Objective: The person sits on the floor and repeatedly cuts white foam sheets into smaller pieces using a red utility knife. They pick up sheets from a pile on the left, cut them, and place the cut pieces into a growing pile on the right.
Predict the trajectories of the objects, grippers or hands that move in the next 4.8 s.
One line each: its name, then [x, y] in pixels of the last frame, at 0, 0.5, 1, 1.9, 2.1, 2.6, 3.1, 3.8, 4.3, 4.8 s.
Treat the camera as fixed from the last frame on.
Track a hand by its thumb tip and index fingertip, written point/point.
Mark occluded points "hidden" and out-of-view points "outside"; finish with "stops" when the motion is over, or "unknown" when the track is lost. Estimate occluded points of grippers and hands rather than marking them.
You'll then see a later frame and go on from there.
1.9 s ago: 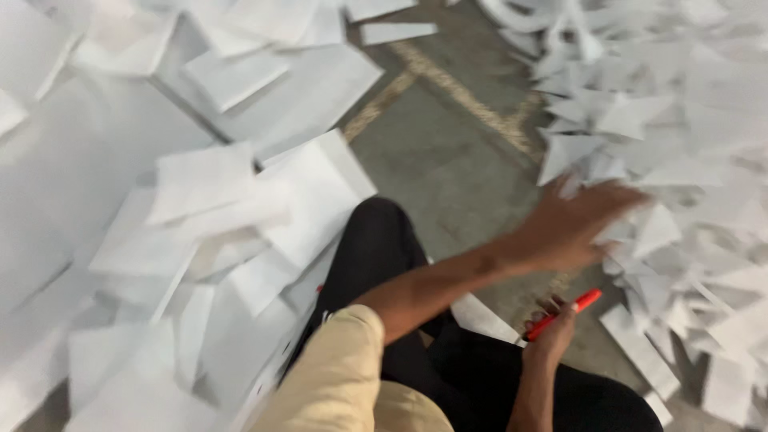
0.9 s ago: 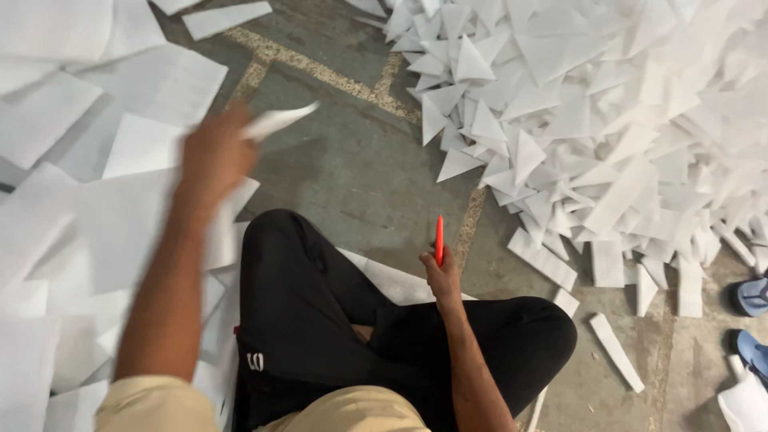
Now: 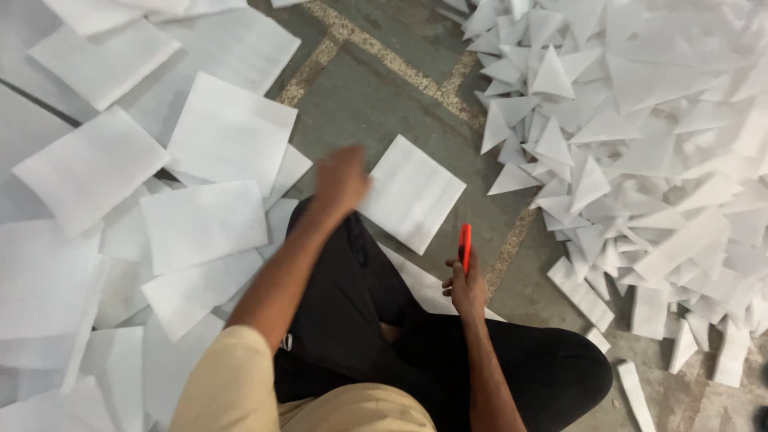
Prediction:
red utility knife: [466, 246] [419, 218] [407, 159] [413, 250] [409, 215] [411, 163] [413, 293] [415, 178] [415, 273] [415, 232]
left hand: [368, 181]/[356, 148] [384, 218]/[390, 174] [389, 204]/[392, 179] [390, 220]/[392, 182] [384, 219]/[388, 179] [389, 210]/[393, 184] [391, 229]/[394, 185] [397, 229]/[395, 183] [397, 222]/[397, 184] [394, 212]/[402, 184]
right hand: [456, 266]/[469, 244] [418, 245]/[427, 218] [405, 180]/[410, 156] [413, 276]/[420, 250] [409, 238]/[416, 212] [410, 183]/[414, 161] [418, 315]/[421, 288] [413, 202]/[419, 178] [415, 297]/[421, 268] [414, 258]/[424, 231]

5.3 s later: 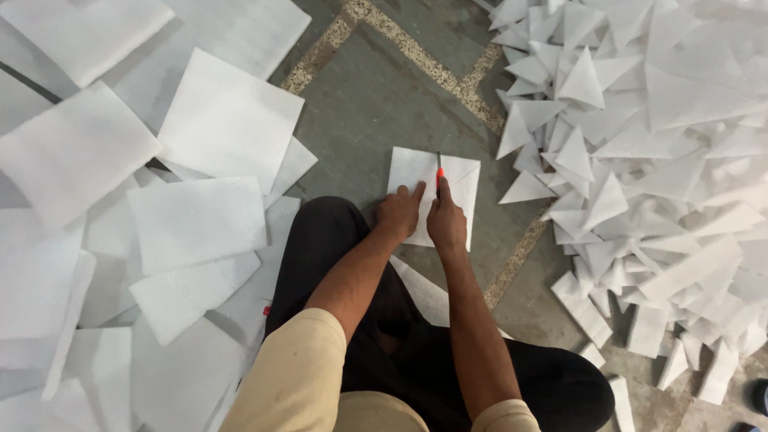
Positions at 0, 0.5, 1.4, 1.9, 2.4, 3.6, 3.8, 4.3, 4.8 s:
red utility knife: [440, 176] [431, 279] [491, 234] [491, 236] [460, 277] [509, 272] [533, 287] [523, 275] [508, 256]
square white foam sheet: [432, 198] [431, 194] [463, 227] [467, 229] [439, 256] [451, 294] [579, 272] hidden hidden
square white foam sheet: [230, 120] [230, 120] [230, 120] [230, 120] [230, 120] [230, 120] [230, 120] [230, 120] [253, 108]
left hand: [412, 210]/[421, 181] [410, 215]/[420, 178] [461, 218]/[452, 194] [462, 226]/[466, 211] [442, 237]/[443, 214] [466, 303]/[479, 274] [592, 281]/[629, 233] [405, 138]/[397, 87] [295, 144]/[274, 108]
right hand: [436, 201]/[445, 175] [431, 304]/[438, 270] [476, 241]/[472, 234] [471, 244]/[468, 239] [442, 281]/[458, 267] [511, 281]/[494, 275] [546, 279]/[521, 272] [525, 266]/[506, 264] [496, 260]/[487, 264]

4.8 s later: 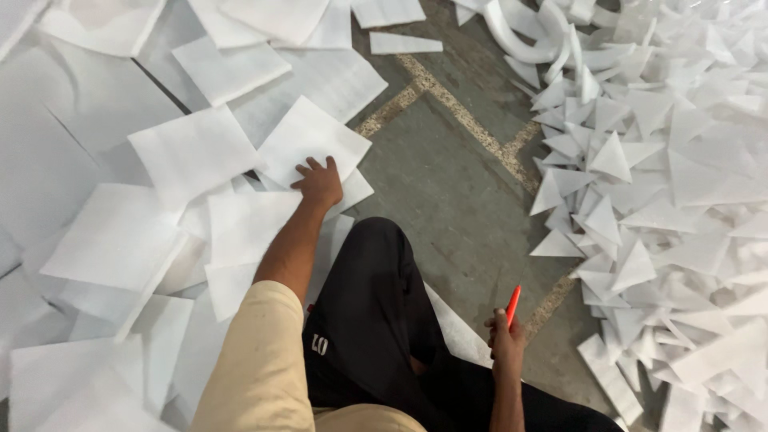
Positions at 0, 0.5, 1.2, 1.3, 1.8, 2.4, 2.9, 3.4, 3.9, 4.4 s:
red utility knife: [511, 310] [498, 306] [446, 242] [445, 224] [444, 206] [436, 312] [449, 222] [447, 224] [435, 311] [452, 222]
square white foam sheet: [313, 146] [448, 230] [436, 231] [436, 231] [434, 235] [440, 228] stops
left hand: [337, 183]/[326, 154] [428, 247]/[440, 239] [413, 252]/[427, 215] [414, 248]/[428, 216] [421, 241]/[428, 218] [421, 248]/[422, 237] [417, 251]/[428, 221] [421, 246]/[431, 220] [421, 264]/[425, 229] [422, 265]/[430, 224]
right hand: [500, 311]/[491, 316] [481, 321]/[490, 306] [442, 267]/[453, 242] [440, 249]/[451, 225] [441, 228]/[447, 207] [434, 341]/[443, 313] [444, 244]/[454, 222] [446, 243]/[452, 224] [432, 335]/[443, 311] [446, 244]/[456, 224]

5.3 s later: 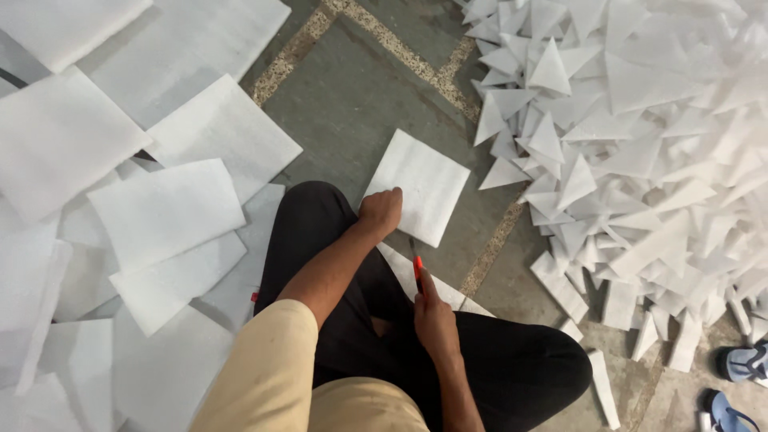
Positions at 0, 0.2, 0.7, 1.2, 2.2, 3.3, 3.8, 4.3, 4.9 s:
red utility knife: [418, 269] [419, 242] [423, 176] [423, 192] [478, 230] [464, 263] [459, 257] [454, 274] [508, 271]
square white foam sheet: [415, 187] [410, 177] [414, 190] [417, 188] [439, 218] [438, 224] [441, 256] [430, 306] hidden
left hand: [398, 204]/[394, 197] [400, 212]/[398, 193] [399, 220]/[405, 172] [402, 220]/[407, 173] [420, 202]/[410, 178] [434, 218]/[431, 199] [436, 269]/[434, 236] [445, 309]/[444, 275] outside
right hand: [419, 297]/[425, 268] [419, 269]/[427, 243] [422, 201]/[429, 176] [423, 216]/[427, 193] [464, 236]/[460, 238] [443, 267]/[458, 256] [449, 277]/[461, 265] [456, 290]/[466, 278] [502, 272]/[489, 268]

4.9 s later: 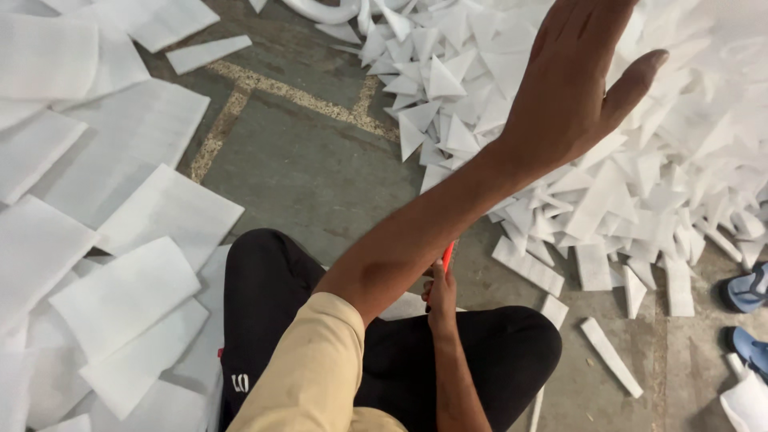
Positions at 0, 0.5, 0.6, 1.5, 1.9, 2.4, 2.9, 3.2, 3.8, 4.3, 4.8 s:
red utility knife: [448, 257] [431, 249] [423, 248] [445, 254] [447, 260] [450, 262] [424, 257] [419, 254] [386, 238] [364, 196] [365, 201]
rectangular white foam sheet: [125, 296] [125, 296] [145, 282] [378, 229] [386, 222] [364, 219] [364, 218] [353, 209] stops
left hand: [627, 87]/[632, 9] [219, 237]/[163, 206] [203, 275]/[147, 241] [387, 268]/[405, 256] [346, 236]/[328, 216] [329, 192]/[304, 181] [344, 244]/[358, 218] [340, 226]/[346, 217] [353, 244]/[353, 208] [355, 233]/[354, 208] [355, 236]/[354, 209]
right hand: [441, 259]/[431, 261] [419, 257]/[415, 266] [414, 257]/[411, 266] [434, 257]/[432, 260] [431, 257]/[434, 261] [439, 256]/[436, 254] [414, 274]/[415, 262] [411, 274]/[416, 254] [386, 260]/[395, 234] [367, 220]/[368, 194] [369, 222]/[369, 200]

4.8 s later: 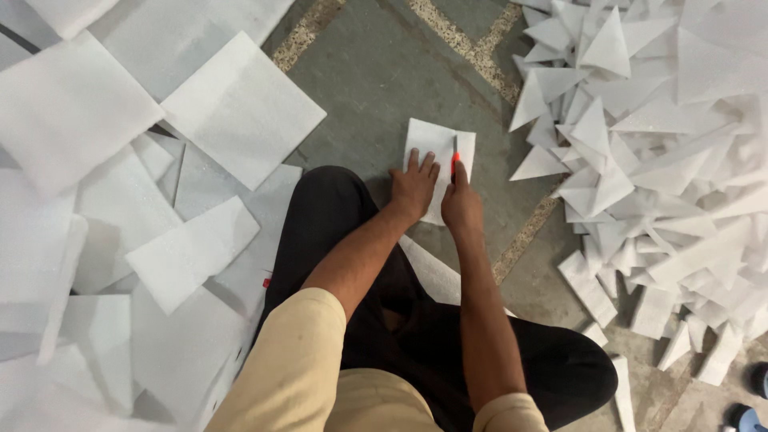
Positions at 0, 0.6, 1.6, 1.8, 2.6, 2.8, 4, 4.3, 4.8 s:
red utility knife: [456, 162] [465, 237] [588, 277] [516, 249] [446, 187] [443, 186] [439, 173] [435, 243] [459, 255]
rectangular white foam sheet: [438, 172] [433, 168] [439, 193] [435, 192] [441, 181] [439, 183] [449, 169] [447, 172] [439, 177]
narrow white foam strip: hidden [460, 175] [695, 155] [662, 153] stops
left hand: [425, 193]/[435, 163] [424, 188]/[436, 164] [432, 185]/[443, 168] [422, 191]/[437, 177] [424, 182]/[426, 167] [423, 181]/[426, 167] [419, 179]/[420, 172] [420, 182]/[422, 170] [420, 172]/[421, 161]
right hand: [451, 188]/[460, 163] [455, 256]/[464, 246] [565, 267]/[573, 261] [498, 261]/[508, 249] [438, 216]/[450, 187] [438, 211]/[448, 183] [434, 200]/[444, 171] [434, 269]/[441, 237] [454, 280]/[466, 252]

